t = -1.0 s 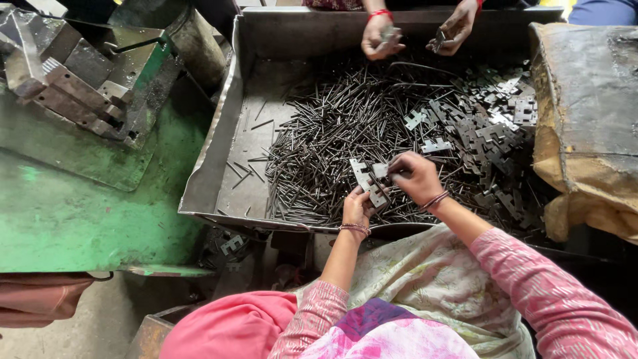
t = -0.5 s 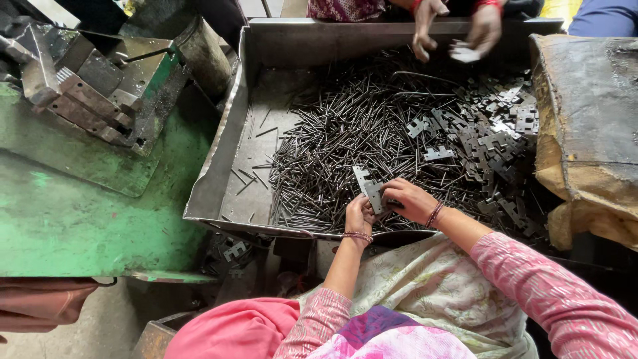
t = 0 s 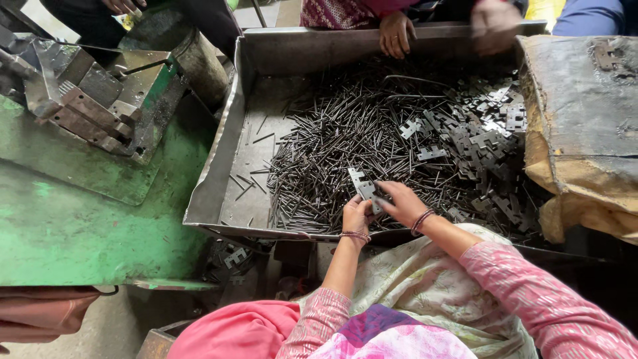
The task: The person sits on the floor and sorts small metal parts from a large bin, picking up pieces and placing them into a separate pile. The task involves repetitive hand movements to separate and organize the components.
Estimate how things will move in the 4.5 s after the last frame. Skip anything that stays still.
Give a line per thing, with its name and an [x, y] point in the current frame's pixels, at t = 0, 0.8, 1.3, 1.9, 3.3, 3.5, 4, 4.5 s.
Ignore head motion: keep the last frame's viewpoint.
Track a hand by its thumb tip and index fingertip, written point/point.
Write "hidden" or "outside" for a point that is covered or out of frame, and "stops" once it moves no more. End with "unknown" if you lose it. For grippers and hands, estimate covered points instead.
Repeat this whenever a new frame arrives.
notched metal hinge plate: [359, 182] [354, 183] [361, 178] [353, 185] [356, 201] [366, 203] [393, 185] [394, 199]
notched metal hinge plate: [372, 195] [378, 182] hidden hidden hidden hidden hidden hidden
left hand: [369, 200]/[372, 194] [382, 192]/[386, 184] [342, 161]/[339, 152] [354, 188]/[342, 184] [350, 202]/[348, 196] [363, 206]/[364, 201] [251, 189]/[251, 179] [247, 197]/[248, 183]
right hand: [380, 199]/[378, 180] [388, 200]/[388, 173] [621, 132]/[630, 123] [593, 141]/[598, 131] [374, 209]/[378, 207] [374, 208]/[372, 198] [405, 191]/[406, 185] [408, 205]/[406, 197]

